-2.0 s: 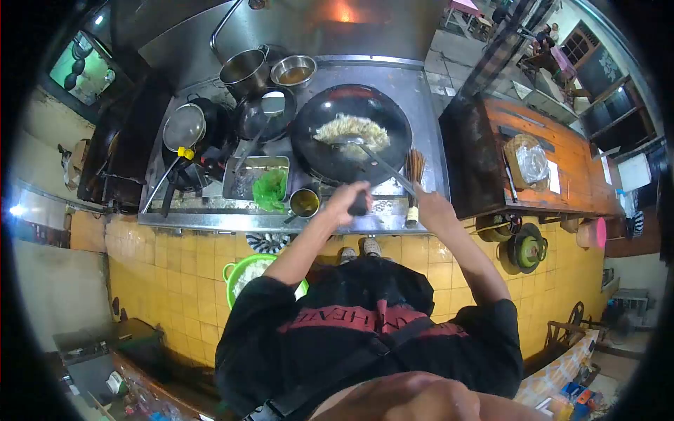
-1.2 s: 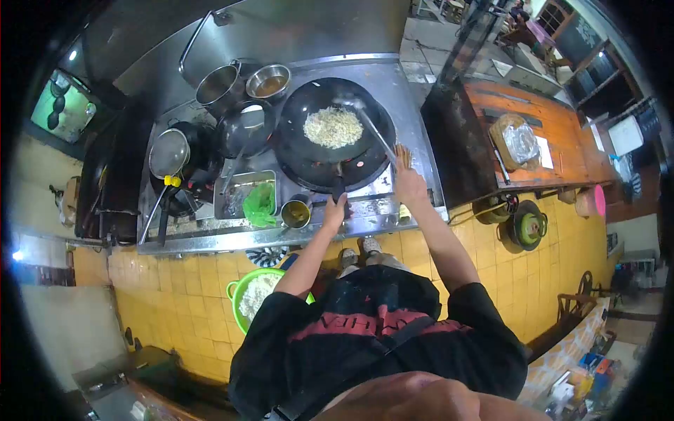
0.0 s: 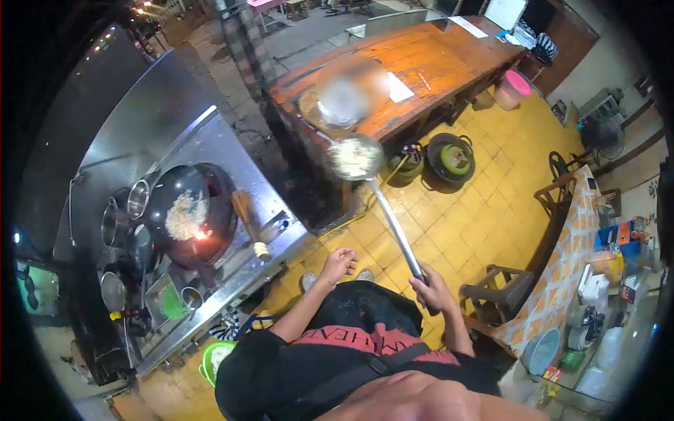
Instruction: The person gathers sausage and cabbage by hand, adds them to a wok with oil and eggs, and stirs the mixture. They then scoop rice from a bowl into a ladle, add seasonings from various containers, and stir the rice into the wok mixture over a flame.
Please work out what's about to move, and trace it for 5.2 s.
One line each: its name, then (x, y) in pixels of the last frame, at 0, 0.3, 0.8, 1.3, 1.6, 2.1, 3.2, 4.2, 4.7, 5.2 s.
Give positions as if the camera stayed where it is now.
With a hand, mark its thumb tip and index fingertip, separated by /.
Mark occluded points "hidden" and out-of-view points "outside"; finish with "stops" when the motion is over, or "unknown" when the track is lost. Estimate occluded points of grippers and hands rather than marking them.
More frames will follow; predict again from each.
long metal ladle: (386, 210) (486, 238) (501, 247) (512, 220) (510, 195) (500, 165) (539, 210) (521, 390) outside outside
left hand: (350, 248)/(354, 249) (391, 198)/(394, 204) (397, 89)/(387, 85) (396, 87)/(381, 77) (398, 96)/(391, 88) (398, 97)/(392, 90) (523, 235)/(517, 242) (516, 376)/(518, 373) outside/(488, 418) outside
right hand: (410, 277)/(412, 260) (462, 280)/(466, 276) (488, 255)/(483, 262) (507, 226)/(500, 231) (509, 204)/(501, 210) (502, 182)/(497, 185) (529, 228)/(528, 242) outside outside outside

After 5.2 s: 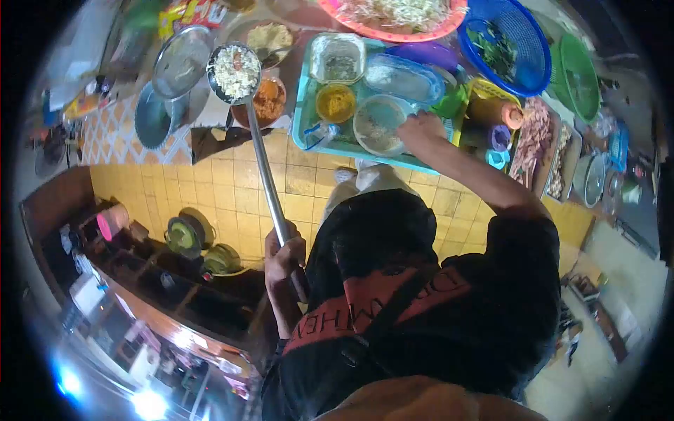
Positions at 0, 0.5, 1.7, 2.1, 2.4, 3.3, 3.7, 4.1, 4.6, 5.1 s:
long metal ladle: (262, 163) (300, 228) (339, 227) (342, 226) (338, 223) (338, 225) (319, 235) stops
small metal spoon: hidden hidden (359, 150) (374, 140) (381, 136) (374, 120) (377, 134) stops
left hand: (297, 238)/(294, 236) (341, 280)/(339, 279) (370, 284)/(366, 275) (374, 287)/(372, 276) (372, 285)/(371, 277) (368, 286)/(362, 274) (357, 289)/(356, 283) (353, 282)/(347, 281) stops
right hand: (414, 135)/(413, 132) (400, 143)/(398, 139) (390, 141)/(384, 136) (386, 124)/(387, 123) (393, 131)/(391, 128) (389, 104)/(388, 100) (388, 128)/(391, 126) (384, 123)/(383, 120) (396, 130)/(393, 129) (395, 124)/(393, 121)

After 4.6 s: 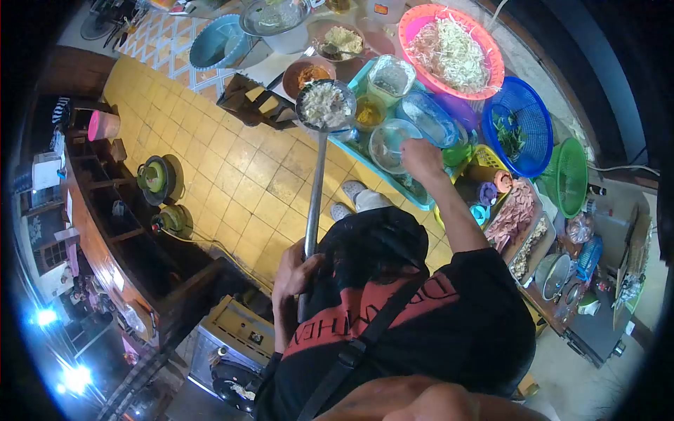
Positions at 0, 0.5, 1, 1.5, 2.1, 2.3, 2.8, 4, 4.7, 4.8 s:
long metal ladle: (317, 189) (318, 190) (318, 191) (321, 192) (289, 191) (291, 188) (304, 182) (312, 184) (318, 189) (319, 189)
small metal spoon: (394, 153) (394, 151) (394, 149) (394, 113) (374, 115) (369, 115) (375, 116) (355, 91) (368, 94) (370, 94)
left hand: (320, 253)/(315, 252) (326, 253)/(316, 256) (321, 256)/(315, 254) (322, 259)/(314, 258) (306, 257)/(302, 259) (307, 253)/(303, 255) (312, 247)/(311, 248) (319, 257)/(316, 254) (322, 262)/(323, 257) (322, 263)/(323, 257)
right hand: (409, 151)/(407, 150) (411, 146)/(410, 144) (413, 147)/(408, 148) (413, 118)/(411, 118) (374, 106)/(375, 110) (387, 115)/(388, 115) (395, 118)/(391, 116) (381, 101)/(377, 94) (399, 107)/(393, 100) (399, 106)/(393, 98)

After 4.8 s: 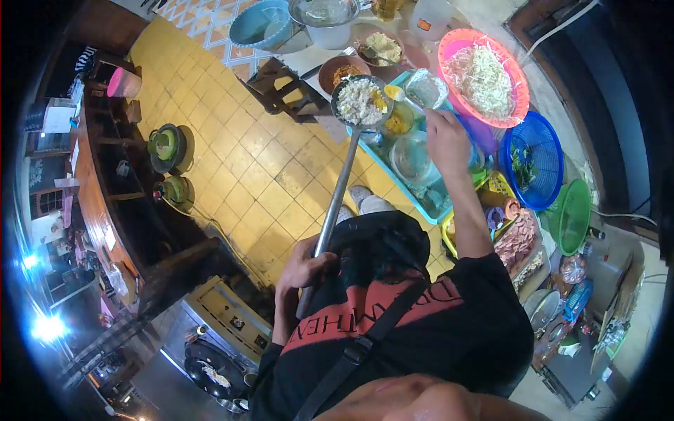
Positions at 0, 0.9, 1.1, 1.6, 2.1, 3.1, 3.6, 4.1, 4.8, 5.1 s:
long metal ladle: (342, 182) (331, 171) (350, 162) (410, 186) (417, 233) (430, 245) (499, 242) (520, 272) (516, 282) (517, 285)
small metal spoon: (409, 101) (411, 124) (411, 127) (411, 127) (411, 127) hidden hidden hidden hidden hidden
sauce bottle with turquoise cap: (483, 238) (483, 238) (483, 238) (483, 238) (525, 244) (498, 242) (473, 239) stops
left hand: (332, 254)/(332, 249) (321, 243)/(314, 244) (323, 242)/(318, 240) (353, 251)/(348, 244) (358, 287)/(362, 272) (381, 299)/(382, 285) (453, 297)/(454, 292) (489, 314)/(487, 308) stops
right hand: (432, 118)/(428, 109) (423, 139)/(423, 130) (468, 164)/(475, 152) (473, 247)/(496, 237) (518, 250)/(551, 242) (486, 248)/(510, 241) (523, 280)/(534, 275) (513, 280)/(523, 268) (546, 284)/(553, 275) (543, 278)/(546, 276)

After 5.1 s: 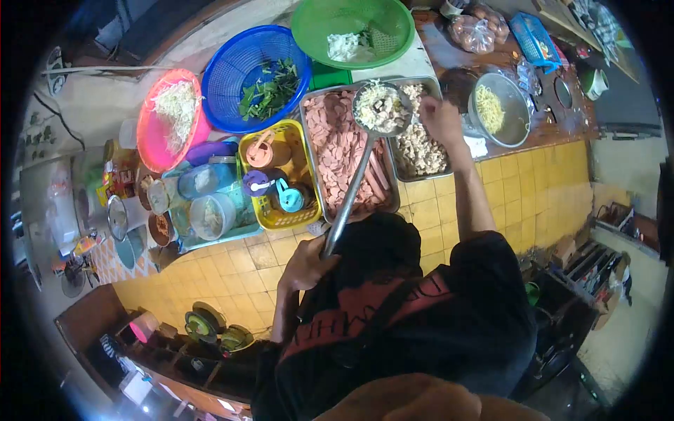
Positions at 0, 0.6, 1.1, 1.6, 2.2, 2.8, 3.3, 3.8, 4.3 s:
long metal ladle: (355, 181) (349, 179) (354, 192) (319, 246) (250, 389) outside outside outside outside
left hand: (338, 254)/(333, 245) (343, 259)/(337, 249) (341, 265)/(339, 248) (314, 308)/(311, 301) (274, 393)/(276, 388) outside (347, 417)/(349, 412) (346, 415)/(344, 410) outside
right hand: (418, 106)/(420, 98) (415, 131)/(411, 126) (408, 109)/(405, 99) (412, 125)/(415, 112) (302, 386)/(297, 381) outside (326, 419)/outside outside outside

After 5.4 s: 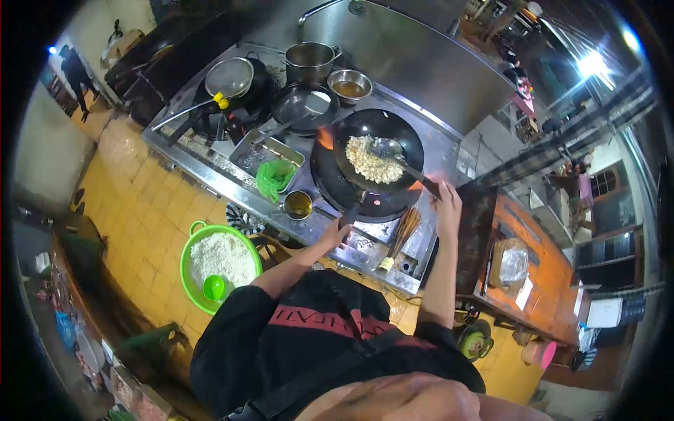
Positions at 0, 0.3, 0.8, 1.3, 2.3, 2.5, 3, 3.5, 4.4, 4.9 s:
black wok: (378, 152) (376, 152) (376, 151) (378, 152) (370, 167) (372, 166) (374, 150) (370, 167) (376, 152) (376, 153)
long metal ladle: (410, 171) (397, 144) (410, 156) (400, 162) (391, 205) (409, 194) (403, 181) (387, 198) (407, 185) (384, 184)
left hand: (351, 223)/(347, 222) (347, 224)/(344, 225) (349, 223)/(344, 224) (347, 225)/(344, 227) (375, 229)/(374, 234) (369, 246)/(364, 249) (358, 217)/(355, 216) (364, 218)/(361, 224) (356, 218)/(352, 217) (367, 216)/(363, 218)
right hand: (438, 183)/(429, 185) (447, 114)/(439, 122) (440, 128)/(428, 137) (415, 179)/(410, 174) (421, 258)/(418, 237) (427, 243)/(433, 223) (407, 209)/(411, 207) (425, 253)/(421, 231) (419, 213)/(423, 210) (393, 214)/(399, 211)

